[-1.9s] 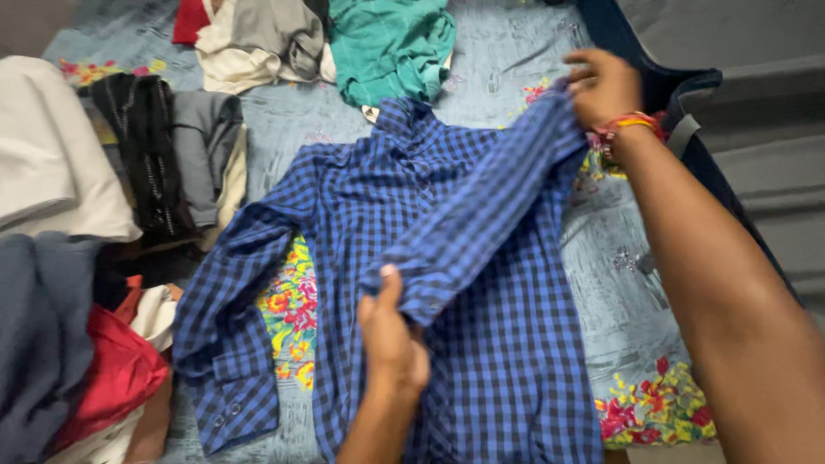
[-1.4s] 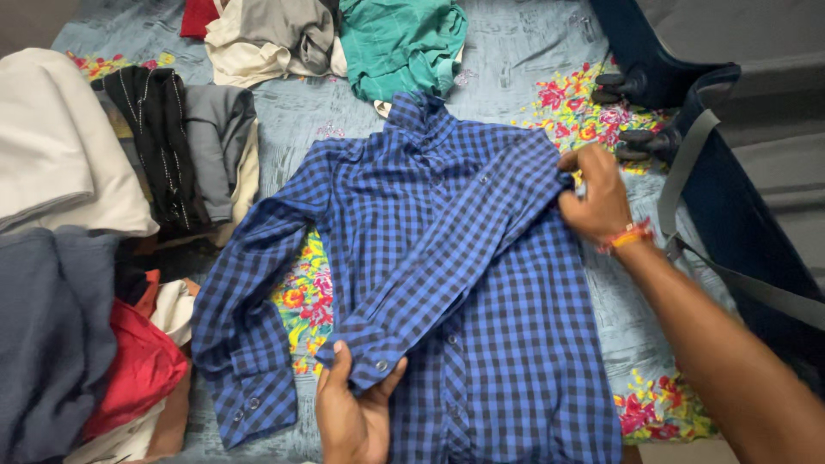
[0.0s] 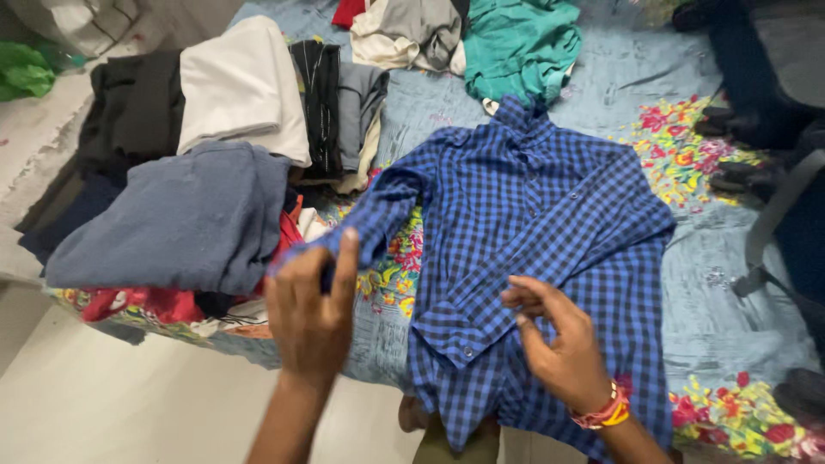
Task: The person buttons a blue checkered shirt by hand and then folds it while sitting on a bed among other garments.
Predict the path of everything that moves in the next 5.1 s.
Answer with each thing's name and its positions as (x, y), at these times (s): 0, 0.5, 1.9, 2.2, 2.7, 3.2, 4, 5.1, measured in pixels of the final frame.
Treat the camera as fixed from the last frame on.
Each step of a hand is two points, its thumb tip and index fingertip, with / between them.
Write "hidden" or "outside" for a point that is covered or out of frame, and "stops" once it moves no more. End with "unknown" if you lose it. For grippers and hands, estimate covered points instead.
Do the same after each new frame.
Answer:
blue checkered shirt: (528, 264) (544, 267) (549, 274) (544, 269) (535, 263) (540, 261) (544, 258) (545, 268)
left hand: (333, 265)/(341, 228) (261, 60)/(245, 26) (481, 316)/(507, 274) (450, 313)/(475, 291) (448, 145)/(444, 135) (498, 138)/(483, 131) (499, 125)/(497, 119) (456, 386)/(414, 349)
right hand: (521, 317)/(513, 280) (504, 360)/(495, 321) (644, 360)/(675, 331) (673, 378)/(687, 349) (614, 173)/(618, 157) (555, 135)/(569, 124) (572, 115)/(588, 111) (630, 424)/(682, 413)

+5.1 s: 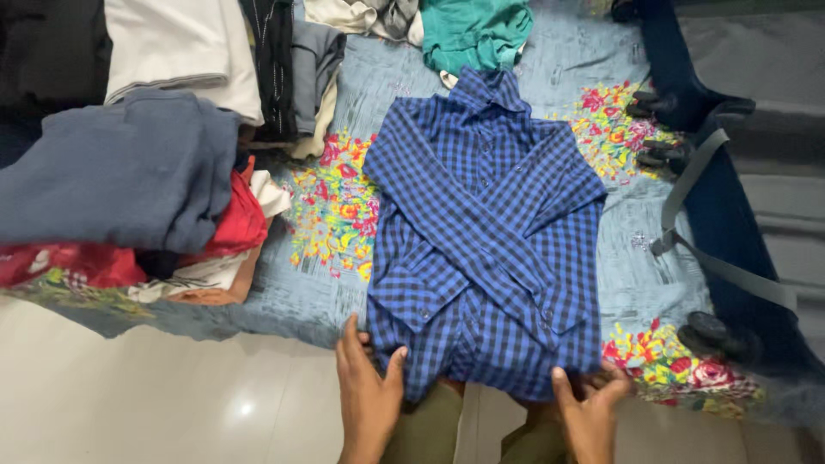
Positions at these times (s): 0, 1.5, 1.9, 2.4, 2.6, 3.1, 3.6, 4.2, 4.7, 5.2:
blue checkered shirt: (483, 232) (481, 193) (483, 192) (476, 200) (482, 182) (478, 205) (483, 205) (483, 202) (482, 214) (485, 215)
left hand: (399, 348)/(356, 315) (367, 182)/(363, 180) (384, 153)/(376, 138) (426, 104)/(405, 87) (421, 89)/(415, 75) (389, 181)/(399, 169) (364, 192)/(380, 174) (447, 240)/(463, 219) (452, 187)/(435, 149) (479, 185)/(450, 142)
right hand: (556, 372)/(598, 358) (583, 199)/(597, 188) (567, 161)/(585, 134) (493, 102)/(513, 79) (518, 90)/(527, 72) (555, 201)/(540, 188) (581, 217)/(558, 197) (537, 241)/(527, 224) (526, 192)/(530, 161) (582, 180)/(609, 167)

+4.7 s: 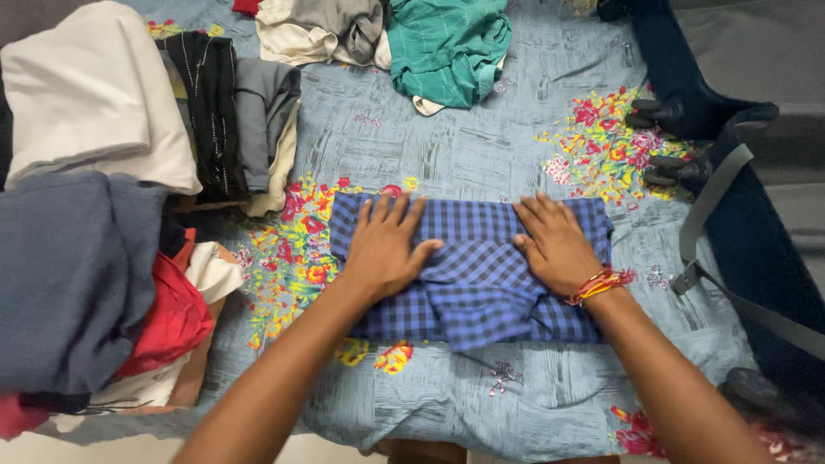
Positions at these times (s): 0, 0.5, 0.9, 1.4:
blue checkered shirt: (472, 268) (476, 265) (475, 271) (476, 285)
left hand: (435, 242)/(413, 197) (465, 243)/(428, 193) (522, 333)/(506, 264) (444, 316)/(443, 300)
right hand: (521, 238)/(522, 202) (583, 215)/(611, 196) (571, 233)/(602, 216) (509, 328)/(517, 310)

